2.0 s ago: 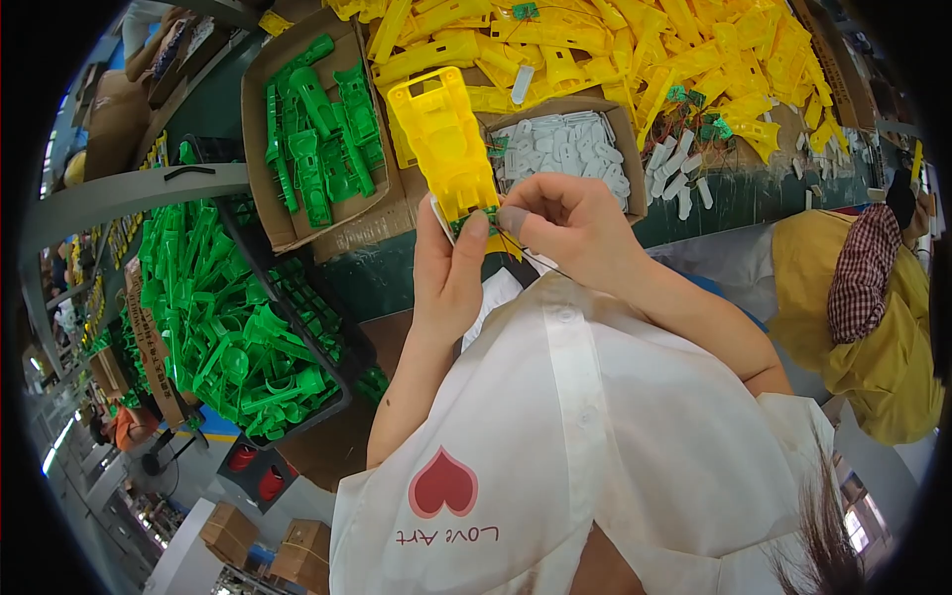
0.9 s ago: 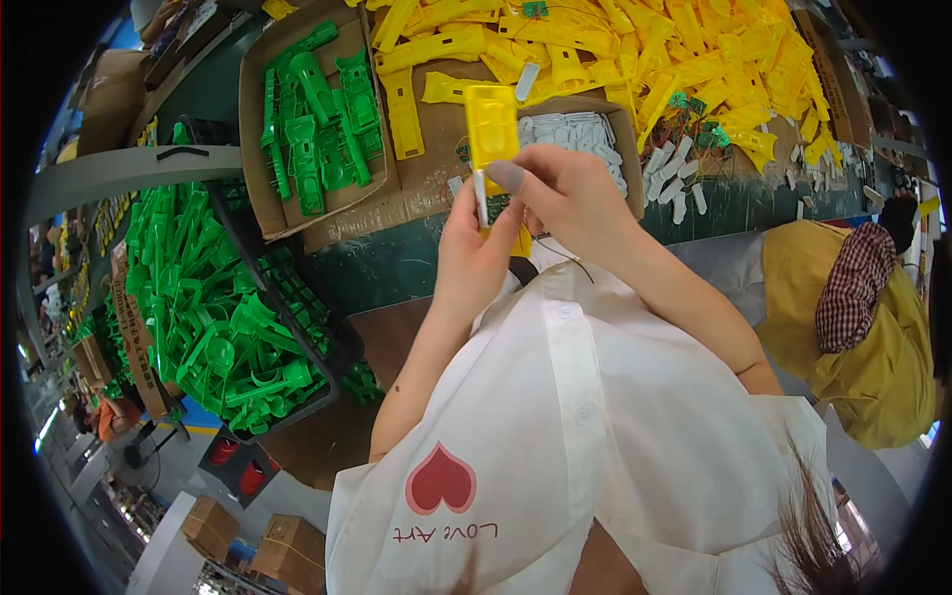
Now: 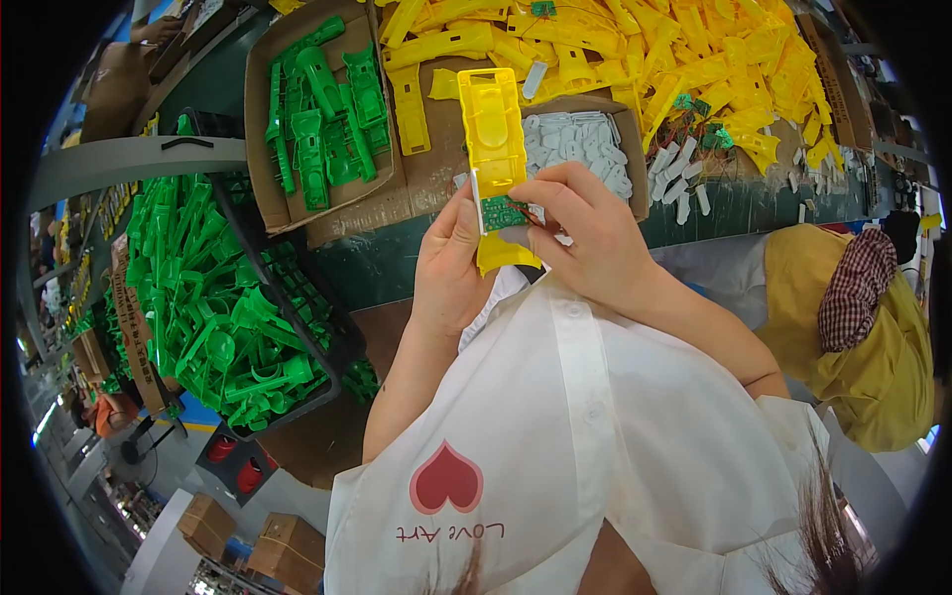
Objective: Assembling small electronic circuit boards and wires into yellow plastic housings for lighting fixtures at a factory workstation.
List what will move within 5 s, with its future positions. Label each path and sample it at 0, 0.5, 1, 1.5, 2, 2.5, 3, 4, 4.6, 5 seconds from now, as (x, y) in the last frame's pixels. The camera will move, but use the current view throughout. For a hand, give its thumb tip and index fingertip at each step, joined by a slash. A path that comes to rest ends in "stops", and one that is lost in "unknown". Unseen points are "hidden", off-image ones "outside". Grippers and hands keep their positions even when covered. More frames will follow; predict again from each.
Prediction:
yellow plastic housing: (495, 164) (493, 168) (486, 143) (487, 142) (488, 163) (471, 139) (414, 123) (498, 165) (519, 154) (546, 120)
green circuit board with wires: (503, 213) (500, 214) (498, 214) (496, 213) (494, 212) (477, 183) (433, 176) (488, 209) (499, 209) (534, 174)
small white plastic cover: (478, 204) (475, 203) (476, 196) (488, 188) (470, 203) (445, 171) (404, 171) (466, 195) (475, 195) (516, 159)
left hand: (462, 205)/(495, 173) (460, 205)/(496, 177) (455, 205)/(485, 174) (491, 214)/(485, 172) (448, 209)/(488, 176) (397, 183)/(485, 152) (444, 192)/(425, 141) (492, 231)/(504, 181) (500, 229)/(523, 188) (540, 193)/(554, 154)
right hand: (529, 233)/(524, 196) (514, 234)/(519, 204) (503, 211)/(509, 193) (492, 196)/(502, 201) (513, 232)/(517, 205) (561, 172)/(530, 133) (554, 213)/(550, 206) (558, 114)/(505, 71) (549, 129)/(521, 119) (558, 98)/(531, 95)

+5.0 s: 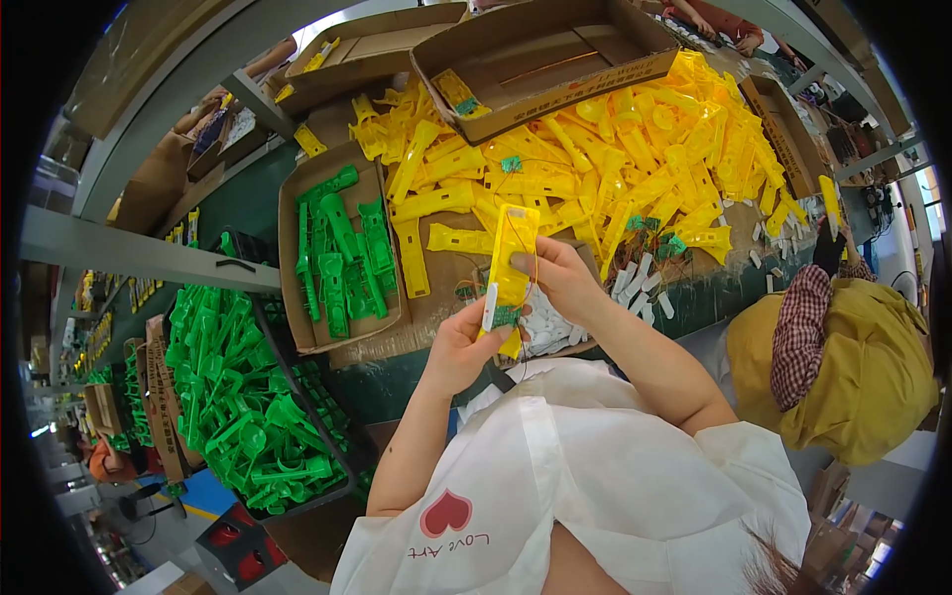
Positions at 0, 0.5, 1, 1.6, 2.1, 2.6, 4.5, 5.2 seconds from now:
yellow plastic housing: (512, 272) (501, 221) (491, 224) (497, 56) (490, 85) stops
green circuit board with wires: (506, 315) (503, 256) (489, 261) (504, 71) (502, 100) stops
small white plastic cover: (489, 306) (484, 248) (469, 246) (486, 71) hidden hidden hidden hidden
yellow plastic housing: hidden hidden hidden hidden hidden hidden (416, 311) (488, 304)
left hand: (508, 332)/(518, 299) (509, 269)/(514, 239) (490, 268)/(505, 244) (502, 263)/(493, 236) (465, 290)/(467, 275) (462, 312)/(465, 300) (413, 310)/(420, 297) (460, 297)/(505, 297)
right hand: (516, 257)/(498, 255) (498, 197)/(486, 203) (504, 210)/(490, 202) (495, 37)/(496, 39) (474, 74)/(477, 77) (496, 62)/(503, 68) (544, 324)/(545, 315) (505, 321)/(511, 329)

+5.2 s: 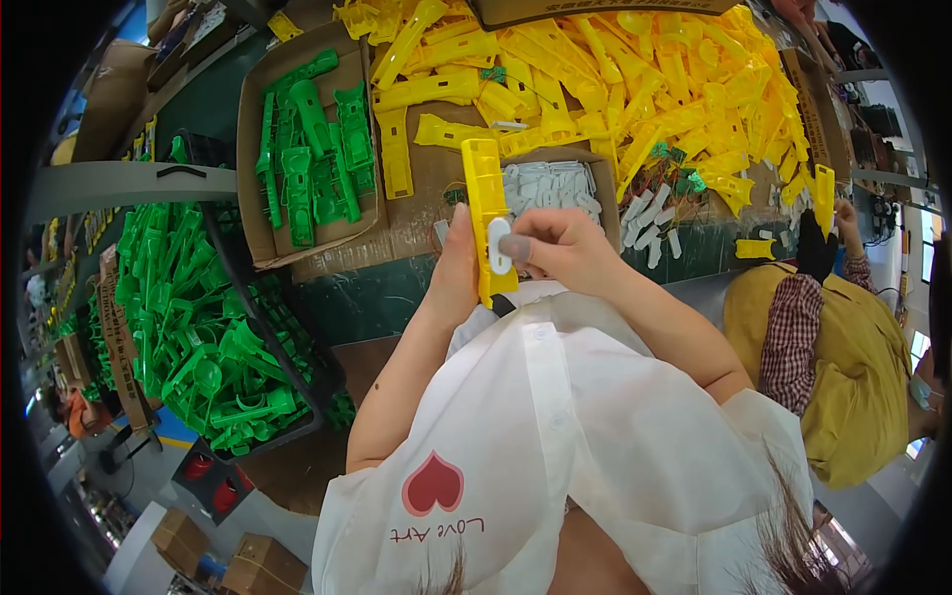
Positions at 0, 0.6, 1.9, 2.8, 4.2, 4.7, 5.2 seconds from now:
yellow plastic housing: (488, 216) (436, 233) (316, 143) (365, 172) (443, 196) (443, 197) (451, 200)
small white plastic cover: (500, 245) (439, 255) (331, 221) (384, 242) (429, 247) stops
green circuit board with wires: (485, 192) (485, 192) (430, 164) (462, 191) (454, 256) stops
left hand: (455, 204)/(509, 209) (462, 234)/(446, 226) (415, 179)/(370, 149) (439, 200)/(403, 177) (422, 245)/(440, 201) (423, 245)/(441, 200) unknown
right hand: (508, 239)/(513, 249) (476, 234)/(485, 251) (461, 186)/(452, 177) (471, 195)/(490, 203) (465, 258)/(489, 269) (471, 267)/(483, 233) (473, 275)/(479, 247)

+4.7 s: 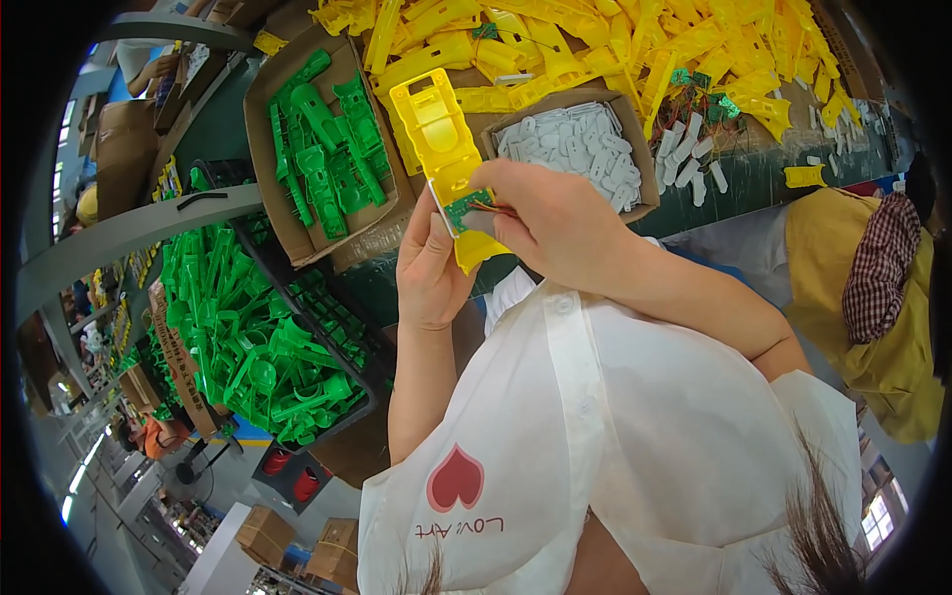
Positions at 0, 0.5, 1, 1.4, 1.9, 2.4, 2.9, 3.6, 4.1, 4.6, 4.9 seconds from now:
yellow plastic housing: (448, 161) (457, 164) (466, 168) (450, 165) (437, 152) (435, 174) (453, 160) (456, 159) (417, 128) (467, 183) (483, 189)
small white plastic cover: (442, 210) (448, 210) (453, 210) (448, 195) (435, 200) (435, 233) (453, 204) (453, 189) (431, 171) (457, 202) (468, 210)
green circuit board with wires: (469, 211) (470, 215) (478, 218) (476, 208) (462, 201) (459, 231) (481, 208) (481, 194) (476, 208) (471, 224) (488, 228)
right hand: (487, 227)/(492, 189) (491, 234)/(489, 204) (498, 235)/(496, 209) (496, 222)/(490, 196) (495, 203)/(497, 198) (492, 219)/(490, 210) (510, 211)/(490, 183) (519, 210)/(498, 157) (593, 173)/(587, 161) (537, 85)/(505, 61) (539, 103)/(506, 79)

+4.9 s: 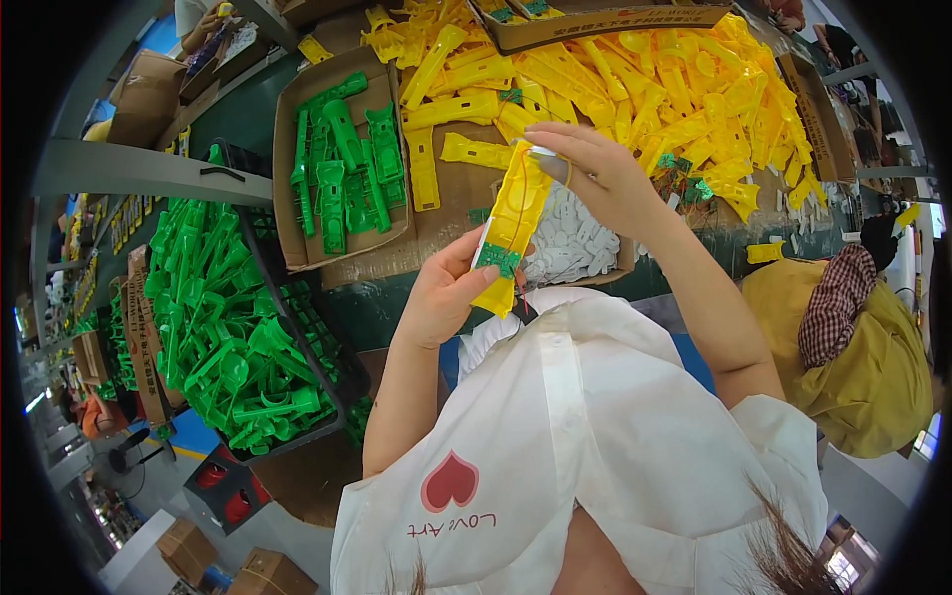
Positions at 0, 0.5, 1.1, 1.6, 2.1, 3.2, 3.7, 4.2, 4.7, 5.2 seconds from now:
yellow plastic housing: (515, 220) (526, 227) (537, 216) (518, 198) outside (562, 2) stops
green circuit board with wires: (498, 260) (509, 266) (520, 269) (525, 239) outside (567, 6) stops
yellow plastic housing: (561, 110) (561, 110) (561, 110) (561, 110) (561, 110) (551, 119) (489, 227) (517, 248) (458, 210) (474, 204)
small white plastic cover: hidden hidden hidden hidden hidden hidden hidden (531, 186) (521, 180) (521, 147)
left hand: (498, 269)/(511, 227) (505, 276)/(526, 234) (511, 282)/(527, 238) (528, 260)/(527, 222) (519, 250)/(520, 233) (501, 213)/(490, 159) (493, 232)/(493, 228) (504, 250)/(516, 237) (496, 211)/(493, 197) (513, 216)/(504, 201)
right hand: (557, 164)/(537, 140) (566, 175)/(554, 155) (554, 217)/(530, 201) (530, 186)/(516, 187) outside (548, 155)/(578, 145) (557, 211)/(574, 218) (543, 196)/(532, 201) (534, 191)/(522, 209) (525, 208)/(532, 222)

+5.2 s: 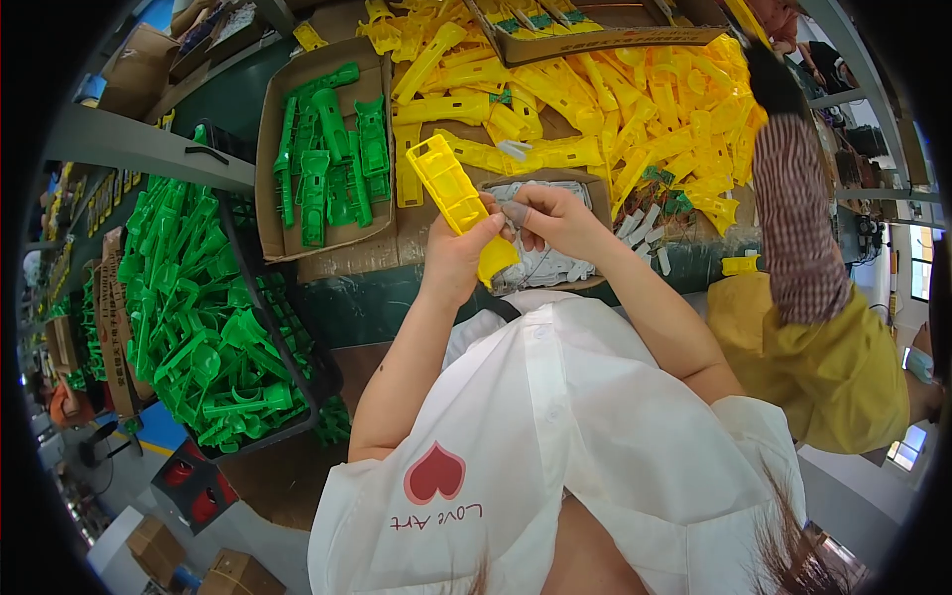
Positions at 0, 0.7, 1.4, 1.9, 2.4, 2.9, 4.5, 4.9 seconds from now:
yellow plastic housing: (461, 204) (419, 232) (442, 229) (442, 227) (416, 234) (428, 164) hidden hidden
small white plastic cover: (512, 150) (484, 195) (456, 242) (454, 249) (418, 261) (441, 218) hidden hidden
green circuit board with wires: (500, 97) (500, 97) (500, 97) (500, 97) (504, 104) (502, 151) hidden hidden
left hand: (499, 218)/(490, 202) (425, 219)/(439, 218) (406, 211)/(462, 217) (430, 221)/(454, 231) (445, 255)/(429, 233) (483, 196)/(453, 160) (391, 193)/(458, 176) (435, 223)/(455, 194)
right hand: (511, 211)/(516, 226) (484, 174)/(478, 175) (455, 249)/(467, 261) (453, 252)/(465, 266) (506, 112)/(519, 116) (529, 149)/(515, 147) (457, 271)/(476, 287) (459, 246)/(475, 257)

